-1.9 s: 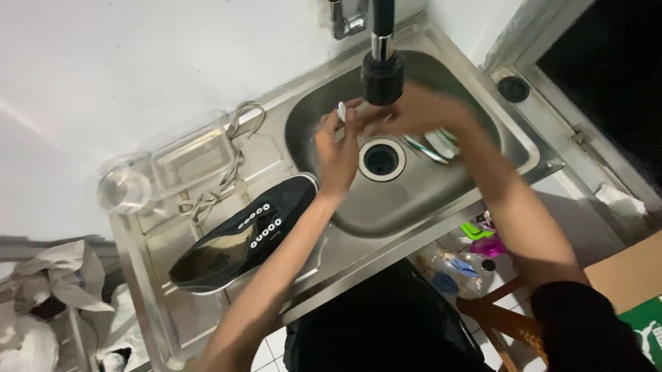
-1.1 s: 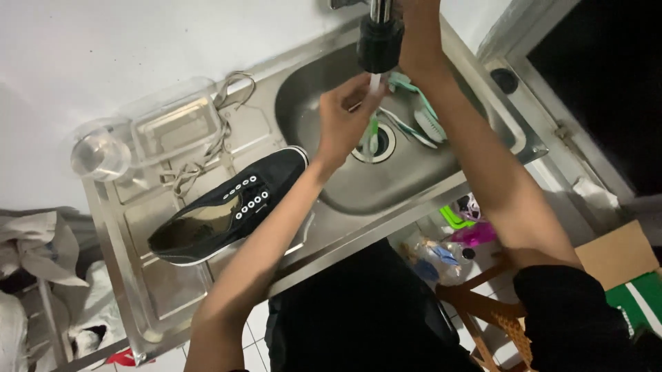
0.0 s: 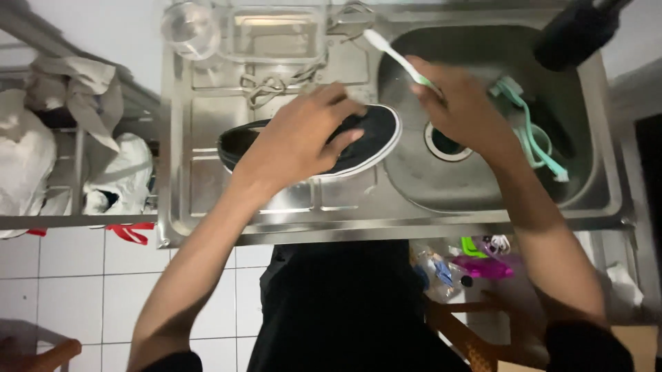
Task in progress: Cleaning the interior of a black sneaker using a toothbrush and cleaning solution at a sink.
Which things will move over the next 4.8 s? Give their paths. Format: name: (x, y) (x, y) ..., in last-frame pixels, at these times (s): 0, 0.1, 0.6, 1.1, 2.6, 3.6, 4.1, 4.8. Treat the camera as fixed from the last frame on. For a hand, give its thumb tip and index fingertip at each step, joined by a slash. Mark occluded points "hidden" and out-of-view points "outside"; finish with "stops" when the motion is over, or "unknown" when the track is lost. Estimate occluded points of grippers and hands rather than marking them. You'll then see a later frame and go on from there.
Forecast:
black canvas sneaker: (310, 143) (311, 140) (310, 146) (312, 142) (272, 153) (262, 144) (282, 137) (285, 132)
white and green toothbrush: (410, 68) (380, 54) (284, 29) (266, 19) hidden (239, 160) (287, 158) (311, 163)
left hand: (360, 130)/(357, 113) (342, 139)/(338, 121) (309, 157)/(288, 152) (328, 173)/(288, 166) (229, 203)/(165, 132) (222, 185)/(163, 142) (253, 205)/(214, 147) (270, 196)/(243, 177)
right hand: (413, 84)/(403, 82) (380, 65)/(376, 68) (308, 31)/(318, 43) (291, 23)/(283, 23) (273, 38)/(285, 52) (266, 166)/(249, 154) (320, 181)/(291, 160) (332, 168)/(322, 161)

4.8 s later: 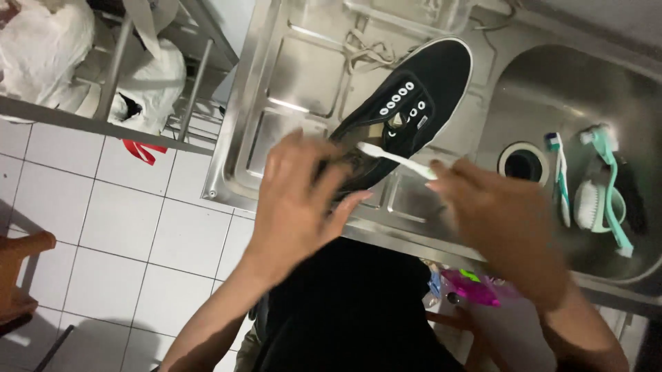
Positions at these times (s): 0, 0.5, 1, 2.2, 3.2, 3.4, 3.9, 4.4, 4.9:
black canvas sneaker: (393, 119) (393, 115) (393, 113) (403, 121) (413, 120) (413, 121) (413, 118) (417, 116) (418, 116)
white and green toothbrush: (416, 166) (537, 131) (497, 134) (421, 158) (395, 126) (405, 123) (396, 172) (442, 160) (442, 164)
left hand: (375, 196)/(349, 163) (391, 153)/(405, 162) (410, 149)/(406, 131) (317, 181)/(331, 179) (366, 162)/(346, 117) (370, 163)/(346, 117) (382, 183)/(351, 131) (392, 184)/(358, 142) (394, 183)/(365, 150)
right hand: (440, 180)/(430, 168) (553, 155)/(556, 136) (509, 159)/(505, 146) (447, 167)/(433, 155) (412, 136)/(422, 149) (411, 135)/(417, 141) (446, 185)/(420, 160) (470, 197)/(446, 168) (486, 192)/(459, 159)

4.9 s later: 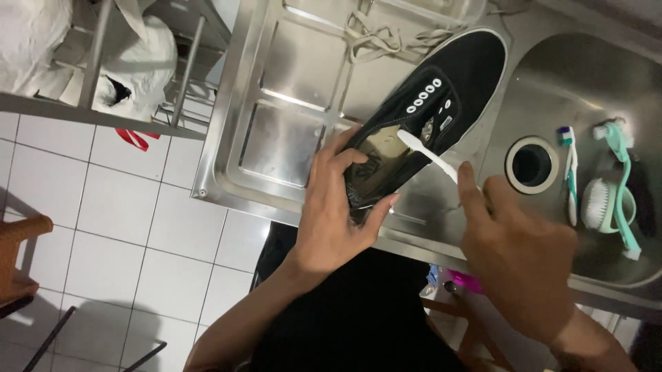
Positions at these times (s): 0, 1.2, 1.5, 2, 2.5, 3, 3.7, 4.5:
black canvas sneaker: (424, 116) (430, 110) (430, 110) (430, 110) (430, 110) (428, 119) (421, 133) (413, 130)
white and green toothbrush: (448, 169) (484, 194) (499, 203) (547, 203) (646, 208) (576, 187) (439, 129) (499, 171)
left hand: (395, 192)/(365, 156) (433, 190)/(414, 171) (494, 191)/(482, 182) (527, 233)/(526, 213) (566, 222)/(585, 208) (394, 180)/(395, 162) (404, 214)/(403, 136) (393, 133)/(453, 97)
right hand: (494, 202)/(466, 165) (504, 218)/(483, 196) (519, 231)/(503, 208) (553, 238)/(549, 216) (633, 252)/(636, 227) (531, 209)/(531, 217) (448, 129)/(472, 95) (518, 211)/(529, 177)

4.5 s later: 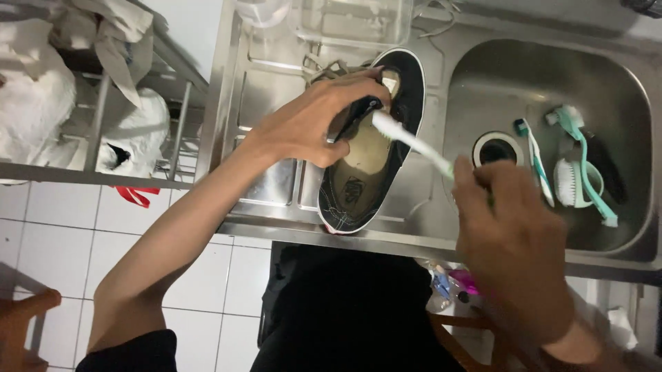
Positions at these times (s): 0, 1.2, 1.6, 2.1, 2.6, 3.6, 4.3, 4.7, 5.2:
black canvas sneaker: (372, 143) (365, 146) (362, 142) (366, 147) (363, 139) (365, 146) (369, 136) (366, 144) (366, 130)
white and green toothbrush: (434, 157) (379, 164) (374, 166) (383, 162) (382, 154) (390, 147) (380, 160) (387, 144) (372, 162)
left hand: (346, 143)/(386, 106) (330, 123)/(374, 113) (339, 114)/(371, 109) (342, 132)/(376, 117) (334, 140)/(382, 115) (345, 141)/(395, 83) (352, 130)/(385, 87) (349, 138)/(391, 80) (342, 123)/(380, 71)
right hand: (459, 187)/(458, 156) (403, 185)/(396, 160) (406, 180)/(393, 156) (411, 179)/(394, 161) (400, 196)/(390, 172) (392, 200)/(389, 168) (400, 199)/(385, 177) (386, 206)/(387, 169) (398, 196)/(384, 166)

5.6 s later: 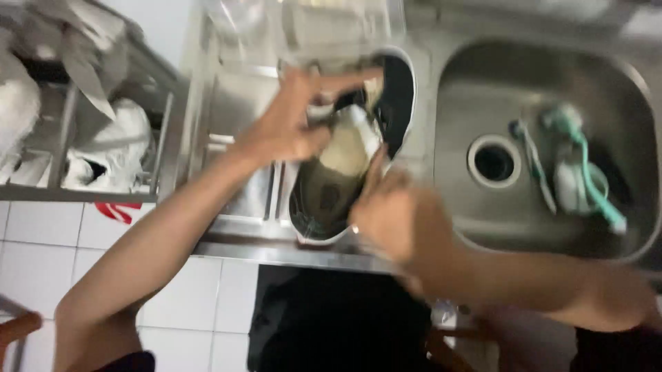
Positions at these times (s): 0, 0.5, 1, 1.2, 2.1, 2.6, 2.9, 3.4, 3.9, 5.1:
black canvas sneaker: (352, 147) (348, 146) (344, 148) (347, 148) (396, 171) (394, 178) (393, 169) (406, 181) stops
white and green toothbrush: (374, 150) (365, 163) (358, 175) (374, 146) (397, 208) (418, 192) (408, 177) (410, 183) (399, 184) (422, 182)
left hand: (325, 138)/(380, 72) (318, 134)/(373, 69) (318, 120)/(361, 77) (321, 121)/(360, 71) (377, 185)/(369, 112) (367, 194)/(400, 102) (384, 167)/(398, 94) (379, 140)/(401, 134) (388, 218)/(409, 134) (391, 206)/(399, 128)
right hand: (385, 203)/(375, 172) (390, 191)/(378, 173) (399, 204)/(373, 176) (389, 194)/(383, 169) (428, 239)/(418, 210) (440, 232)/(433, 200) (392, 232)/(421, 176) (438, 218)/(418, 191) (427, 225)/(411, 181) (453, 221)/(444, 192)

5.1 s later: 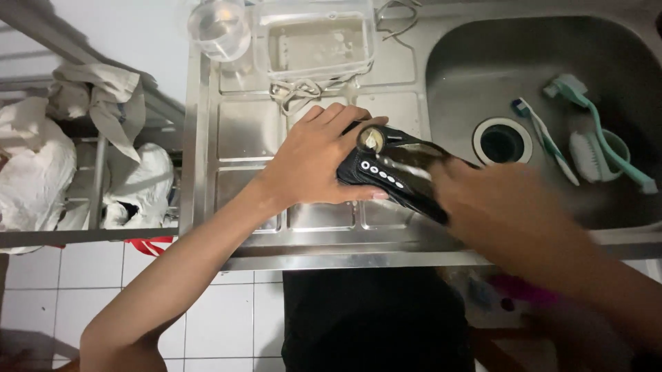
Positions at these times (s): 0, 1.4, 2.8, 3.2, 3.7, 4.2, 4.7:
black canvas sneaker: (401, 168) (405, 168) (403, 167) (401, 166) (399, 167) (394, 166) (379, 164)
white and green toothbrush: (419, 173) (413, 172) (419, 172) (418, 172) (419, 172) (404, 164) (400, 179)
left hand: (386, 197)/(383, 122) (390, 200)/(383, 117) (392, 202)/(384, 116) (391, 201)/(383, 119) (391, 201)/(381, 118) (378, 196)/(376, 118) (362, 197)/(358, 121)
right hand: (456, 206)/(443, 178) (448, 203)/(426, 170) (431, 184)/(443, 183) (432, 184)/(444, 186) (428, 186)/(443, 184) (425, 189)/(422, 173) (435, 200)/(423, 186)

